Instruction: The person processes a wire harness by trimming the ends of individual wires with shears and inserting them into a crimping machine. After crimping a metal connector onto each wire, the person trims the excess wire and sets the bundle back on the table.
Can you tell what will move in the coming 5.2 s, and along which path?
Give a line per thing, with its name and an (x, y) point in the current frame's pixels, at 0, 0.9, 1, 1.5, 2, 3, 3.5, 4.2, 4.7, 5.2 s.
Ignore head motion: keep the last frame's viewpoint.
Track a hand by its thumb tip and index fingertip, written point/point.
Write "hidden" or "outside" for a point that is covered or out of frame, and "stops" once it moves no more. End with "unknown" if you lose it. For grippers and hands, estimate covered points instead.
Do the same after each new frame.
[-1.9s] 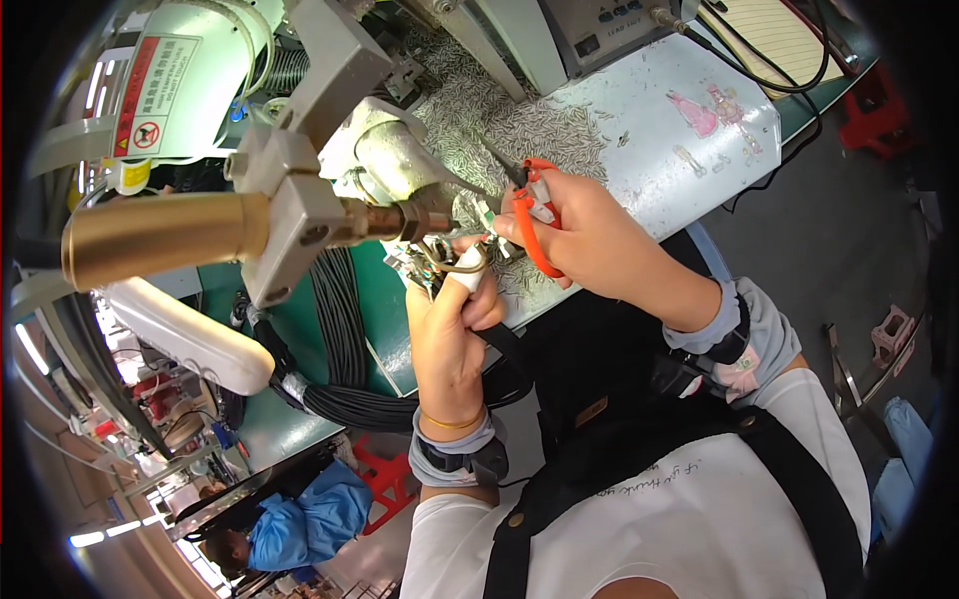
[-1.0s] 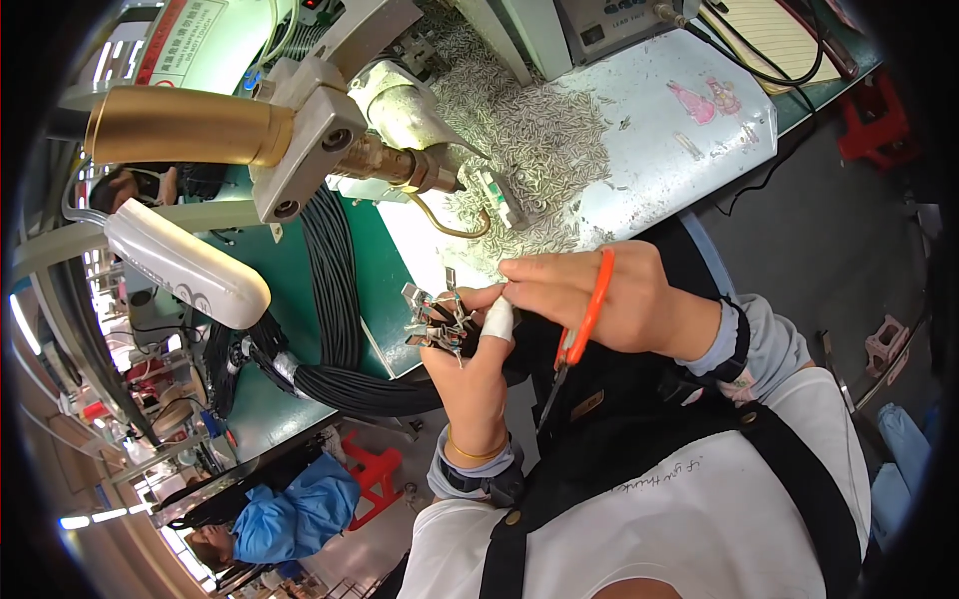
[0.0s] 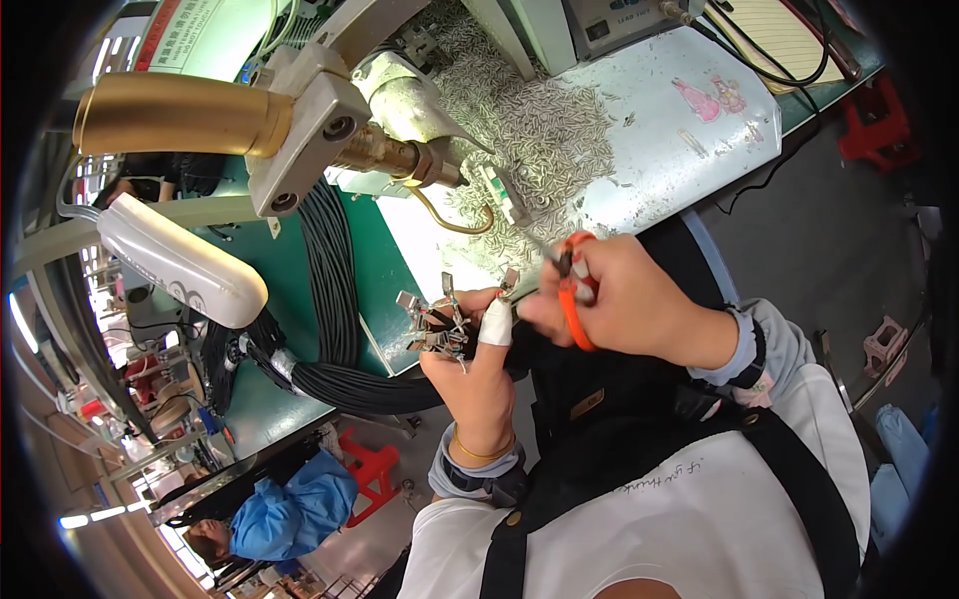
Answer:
orange-handled shears: (569, 279) (540, 167) (526, 160) (522, 166) (559, 242) (521, 163) (523, 166) (562, 311) (548, 326) (589, 336)
black cable bundle with metal connectors: (375, 394) (370, 385) (368, 379) (367, 371) (373, 385) (370, 368) (370, 369) (369, 392) stops
left hand: (502, 310)/(481, 296) (473, 212)/(475, 204) (470, 209)/(473, 202) (470, 215)/(469, 206) (487, 286)/(486, 274) (468, 211)/(469, 206) (469, 214)/(468, 208) (487, 322)/(478, 303) (492, 330)/(474, 317) (489, 293)/(484, 276)
right hand: (536, 304)/(559, 303) (520, 188)/(542, 205) (505, 184)/(527, 195) (511, 186)/(527, 185) (521, 258)/(534, 266) (509, 184)/(529, 187) (506, 183)/(529, 190) (535, 327)/(572, 299) (520, 347)/(561, 335) (541, 354)/(588, 362)

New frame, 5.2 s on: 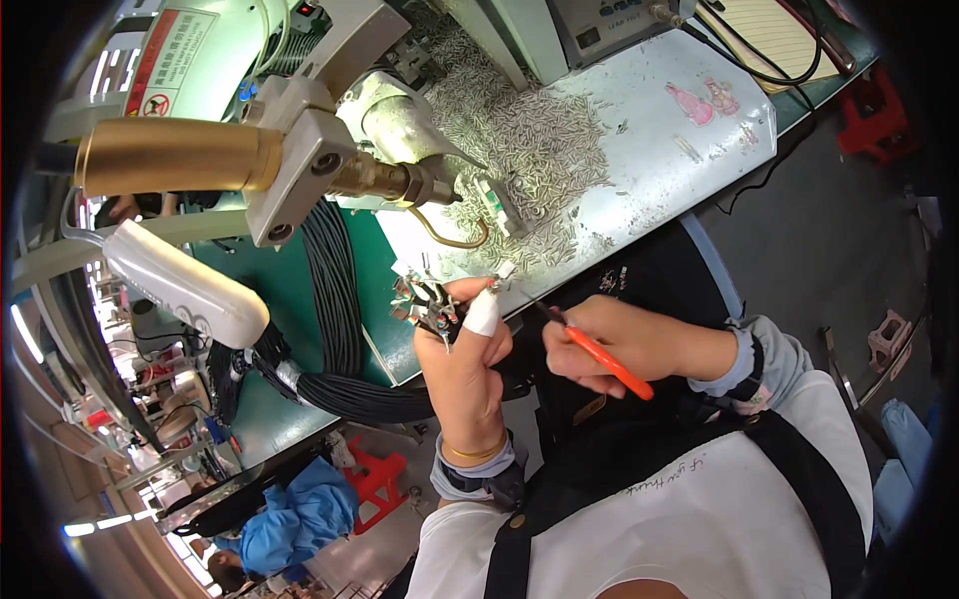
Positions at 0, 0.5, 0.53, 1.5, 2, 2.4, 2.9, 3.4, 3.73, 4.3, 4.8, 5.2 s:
orange-handled shears: (587, 343) (562, 325) (562, 325) (563, 332) (551, 184) (517, 177) (522, 179) (569, 234) (566, 281) (588, 346) (653, 298) (602, 341)
black cable bundle with metal connectors: (373, 403) (375, 397) (375, 398) (376, 397) (374, 390) (368, 379) (367, 378) (371, 396) (371, 413) (359, 418) (380, 418) (359, 422)
left hand: (488, 302)/(483, 285) (489, 325)/(474, 304) (488, 324)/(473, 305) (485, 315)/(480, 299) (472, 222)/(473, 218) (468, 227)/(467, 219) (477, 223)/(469, 217) (480, 289)/(491, 267) (531, 338)/(533, 311) (512, 334)/(504, 321) (556, 326)/(562, 309) (541, 334)/(533, 326)
right hand: (540, 361)/(587, 369) (537, 361)/(580, 333) (537, 361)/(581, 334) (538, 352)/(585, 346) (530, 197)/(544, 207) (518, 196)/(513, 197) (507, 195)/(517, 199) (531, 250)/(546, 249) (534, 307)/(530, 294) (555, 317)/(521, 309) (603, 283)/(584, 278) (557, 312)/(554, 304)

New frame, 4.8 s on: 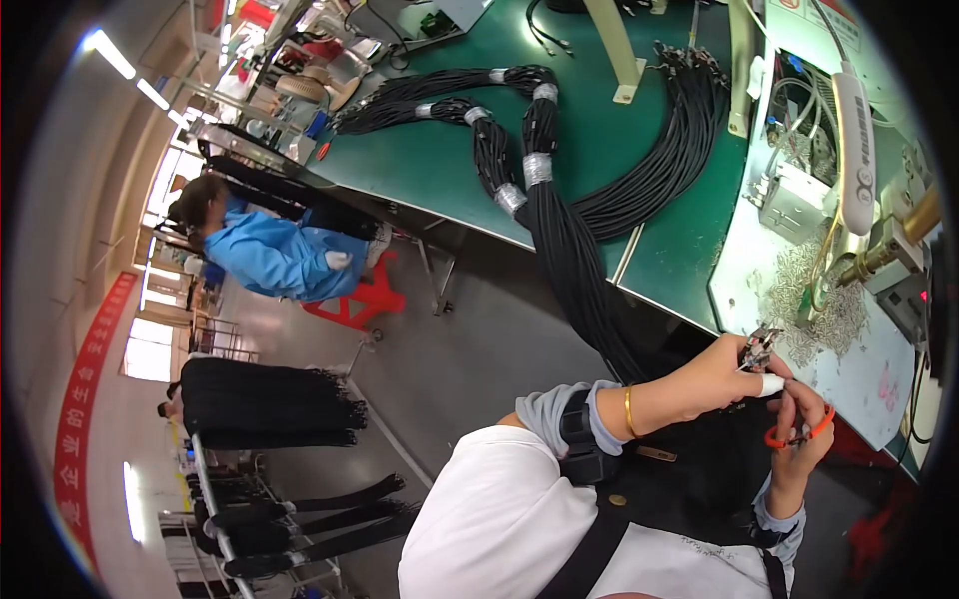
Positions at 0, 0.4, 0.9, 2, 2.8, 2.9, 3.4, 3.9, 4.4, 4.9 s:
orange-handled shears: (799, 434) (774, 423) (779, 419) (775, 394) (820, 303) (817, 301) (813, 344) (803, 395) (820, 298) (821, 300)
black cable bundle with metal connectors: (577, 285) (615, 275) (669, 291) (692, 286) (700, 265) (701, 267) (704, 280) (677, 286) (687, 276) (706, 271)
left hand: (776, 387)/(777, 383) (761, 381)/(762, 372) (751, 379)/(754, 361) (776, 323)/(775, 311) (790, 287)/(786, 279) (791, 286)/(785, 278) (781, 316)/(782, 307) (755, 340)/(758, 331) (789, 283)/(784, 275) (795, 289)/(783, 279)
right hand: (787, 397)/(788, 383) (775, 381)/(778, 376) (778, 378)/(784, 378) (764, 384)/(762, 400) (812, 298)/(806, 307) (809, 299)/(802, 306) (804, 331)/(798, 335) (790, 379)/(785, 391) (813, 301)/(807, 307) (814, 300)/(809, 310)

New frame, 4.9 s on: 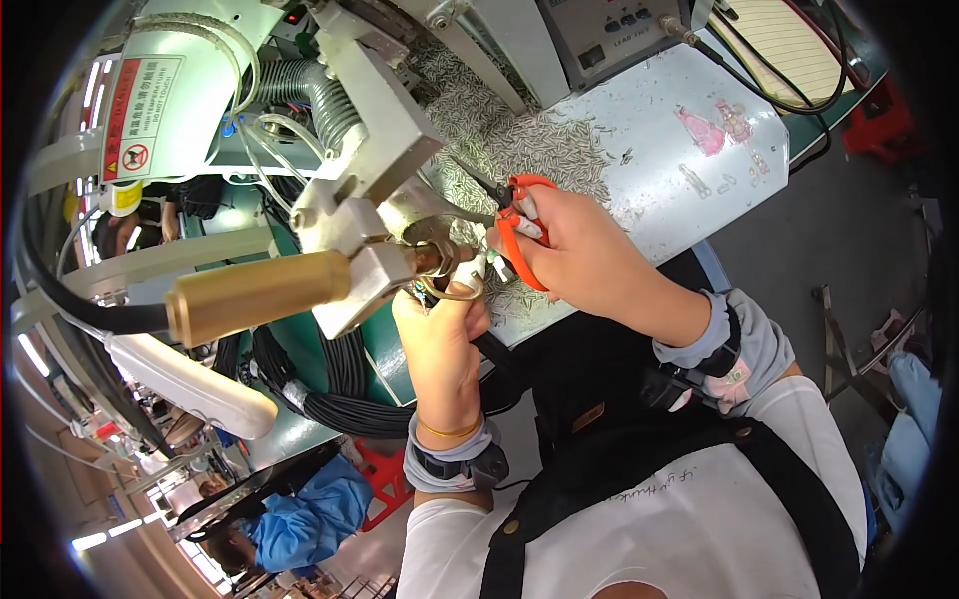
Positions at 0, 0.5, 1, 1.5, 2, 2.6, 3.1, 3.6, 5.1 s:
orange-handled shears: (514, 214) (556, 276) (559, 374) (562, 376) (567, 373) (566, 370) (558, 383) (597, 358) (540, 231)
black cable bundle with metal connectors: (370, 419) (381, 434) (376, 450) (379, 448) (381, 447) (382, 445) (383, 444) (385, 436) (376, 431)
left hand: (472, 264)/(462, 261) (489, 322)/(482, 308) (492, 392)/(479, 383) (493, 397)/(479, 380) (496, 395)/(494, 378) (499, 394)/(495, 375) (503, 386)/(491, 368) (471, 285)/(471, 278) (483, 288)/(477, 278)
right hand: (502, 235)/(518, 238) (523, 302)/(544, 301) (538, 404)/(575, 372) (542, 401)/(590, 378) (543, 398)/(594, 380) (543, 398)/(591, 377) (536, 413)/(576, 397) (546, 369)/(575, 393) (511, 261)/(528, 261)

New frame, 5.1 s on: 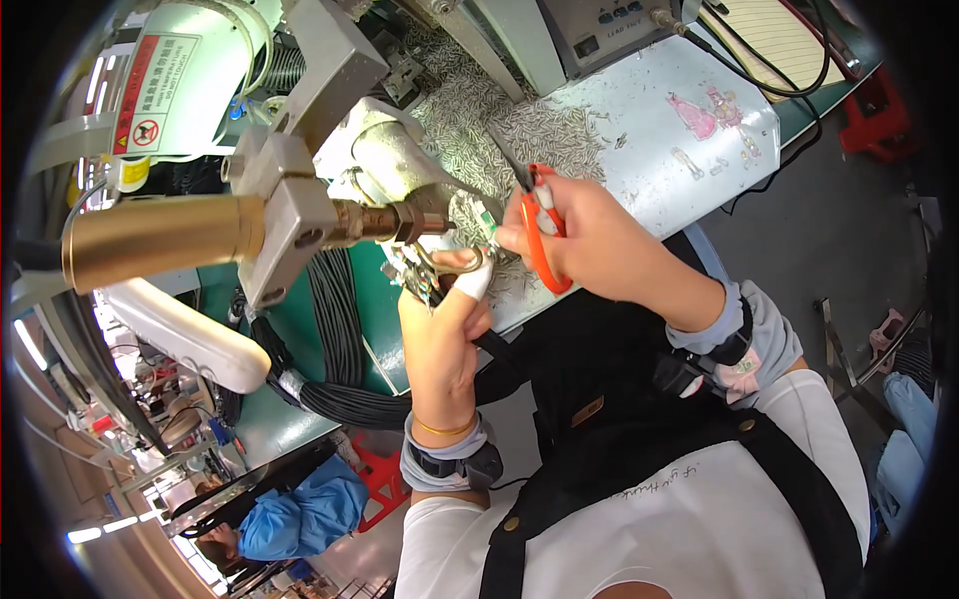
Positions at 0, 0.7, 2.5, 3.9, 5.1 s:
orange-handled shears: (535, 210) (560, 360) (562, 354) (563, 354) (569, 382)
black cable bundle with metal connectors: (369, 410) (373, 433) (374, 426) stops
left hand: (479, 266)/(473, 258) (507, 382)/(487, 368) (490, 374)/(488, 352) (492, 370)/(492, 350) (503, 353)/(491, 334)
right hand: (507, 239)/(523, 239) (539, 387)/(583, 357) (534, 382)/(591, 362) (536, 382)/(585, 363) (561, 379)/(596, 423)

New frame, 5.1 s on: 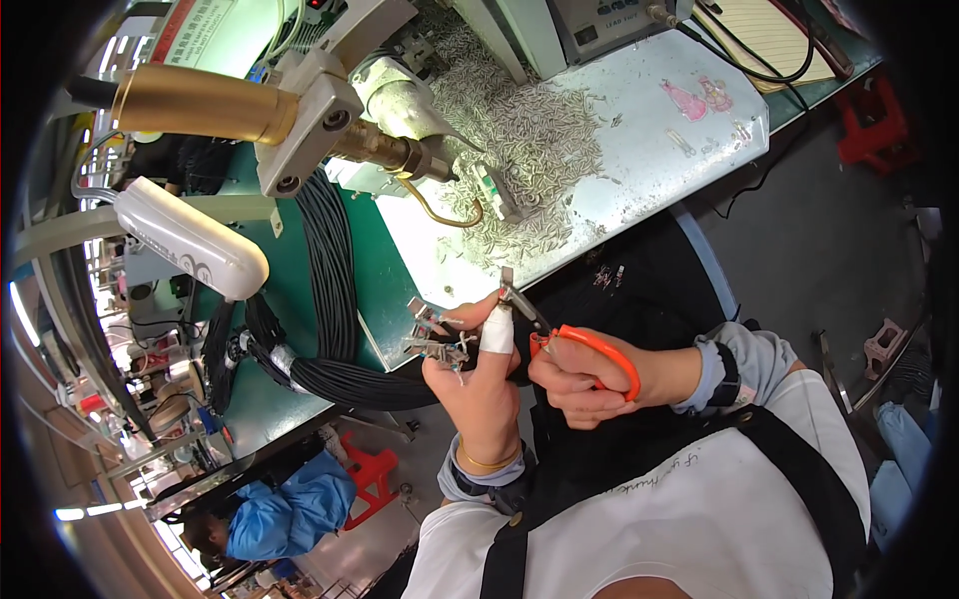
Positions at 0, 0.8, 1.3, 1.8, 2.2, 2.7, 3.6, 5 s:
orange-handled shears: (566, 346) (592, 329) (590, 314) (555, 314) (579, 327) (615, 300) (578, 335) (569, 257)
left hand: (500, 319)/(489, 300) (508, 328)/(491, 312) (491, 317)/(482, 302) (489, 320)/(476, 309) (539, 289)/(523, 272) (498, 316)/(483, 300) (517, 318)/(497, 302) (507, 308)/(487, 298)
right hand: (559, 338)/(594, 393) (562, 352)/(627, 355) (557, 328)/(596, 335) (536, 344)/(582, 316) (554, 339)/(567, 380) (569, 314)/(595, 302) (540, 297)/(532, 286) (536, 288)/(538, 276)

